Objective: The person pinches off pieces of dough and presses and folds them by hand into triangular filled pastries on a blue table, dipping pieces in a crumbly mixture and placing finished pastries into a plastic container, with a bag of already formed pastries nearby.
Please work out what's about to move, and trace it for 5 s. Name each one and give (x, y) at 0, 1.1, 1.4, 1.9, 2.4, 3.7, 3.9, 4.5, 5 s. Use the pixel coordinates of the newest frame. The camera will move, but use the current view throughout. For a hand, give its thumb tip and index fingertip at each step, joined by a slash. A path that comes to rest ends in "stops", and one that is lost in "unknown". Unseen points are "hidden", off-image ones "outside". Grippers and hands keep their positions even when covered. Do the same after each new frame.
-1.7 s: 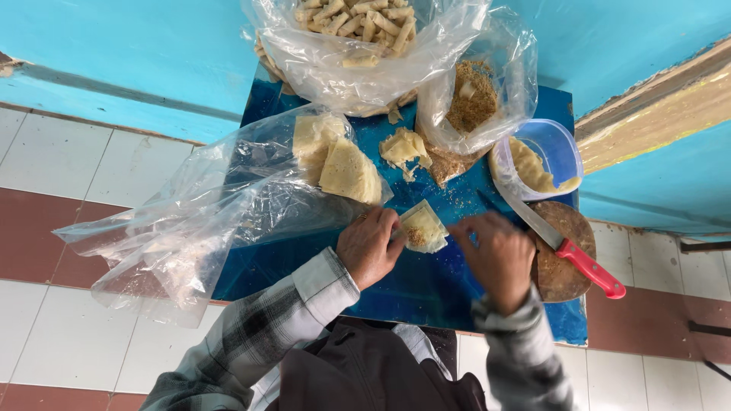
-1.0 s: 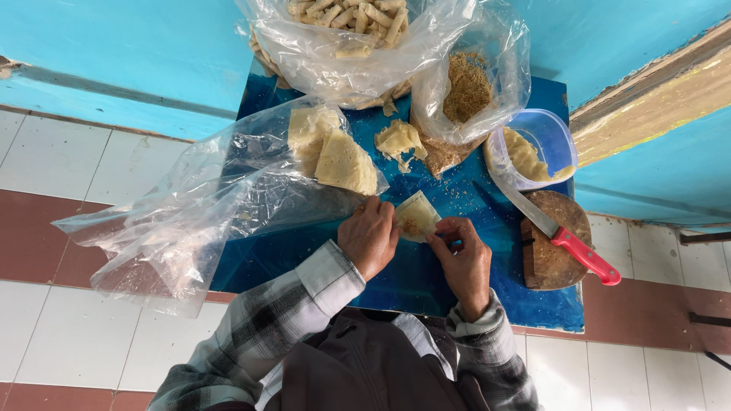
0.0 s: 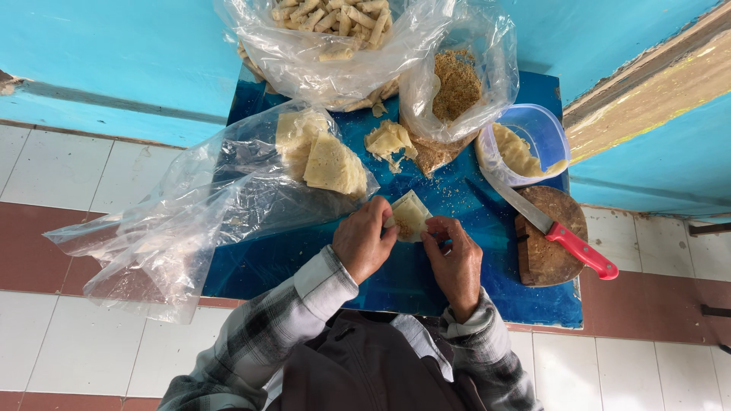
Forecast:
left hand: (394, 229)/(384, 216) (396, 232)/(401, 225) (402, 218)/(398, 216) (398, 226)/(400, 222) (397, 225)/(402, 218) (405, 210)/(404, 206) (400, 213)/(404, 208) (402, 213)/(402, 209) (405, 209)/(402, 209)
right hand: (423, 235)/(433, 220) (410, 232)/(411, 224) (411, 224)/(412, 215) (411, 222)/(414, 212) (410, 217)/(414, 212) (431, 234)/(432, 223) (422, 230)/(427, 217) (423, 224)/(426, 210) (433, 244)/(422, 231)

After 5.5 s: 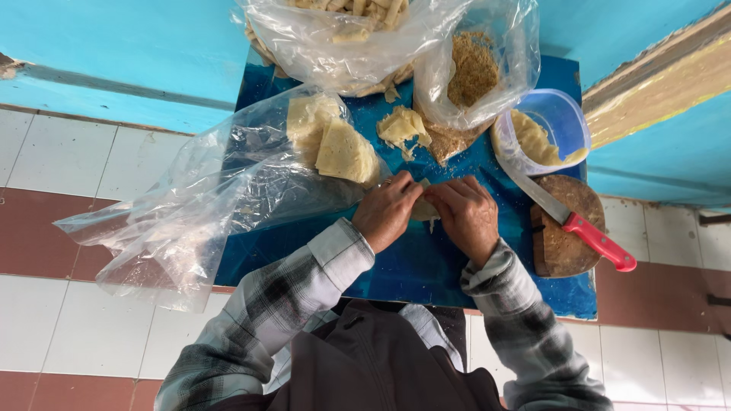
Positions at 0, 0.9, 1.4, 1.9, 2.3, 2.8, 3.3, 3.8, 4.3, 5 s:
thin pale pastry wrapper: (424, 211) (424, 211) (424, 211) (425, 205) (423, 224) stops
left hand: (411, 203)/(416, 193) (425, 195)/(420, 192) (413, 209)/(410, 199) (409, 203)/(405, 190) (405, 225)/(400, 211) (410, 228)/(405, 213) (407, 232)/(402, 216) (411, 231)/(405, 220) (409, 228)/(405, 219) (404, 223)/(398, 218)
right hand: (430, 200)/(429, 193) (507, 130)/(505, 115) (447, 194)/(460, 193) (440, 210)/(451, 197) (503, 182)/(528, 154) (520, 159)/(531, 142) (455, 232)/(427, 206) (456, 75)/(468, 77) (459, 77)/(468, 72) (498, 73)/(493, 64)

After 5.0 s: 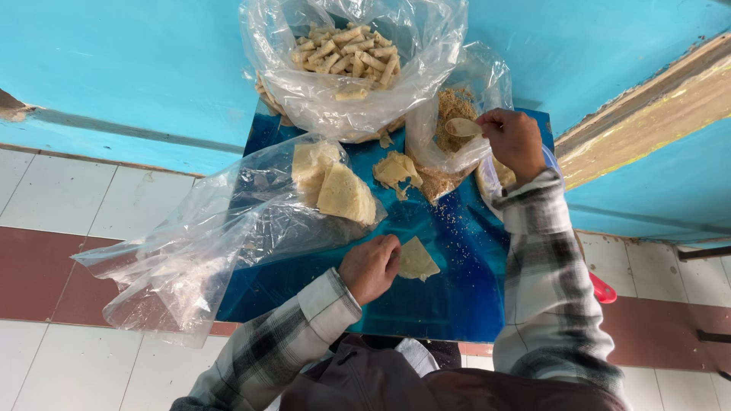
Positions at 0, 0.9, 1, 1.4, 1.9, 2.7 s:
small translucent plastic spoon: (463, 127) (450, 137) (435, 144) (465, 131) (427, 250) (477, 170)
right hand: (480, 121)/(475, 114) (454, 120)/(452, 117) (440, 131)/(437, 133) (482, 127)/(481, 121) (445, 248)/(442, 239) (504, 187)/(493, 168)

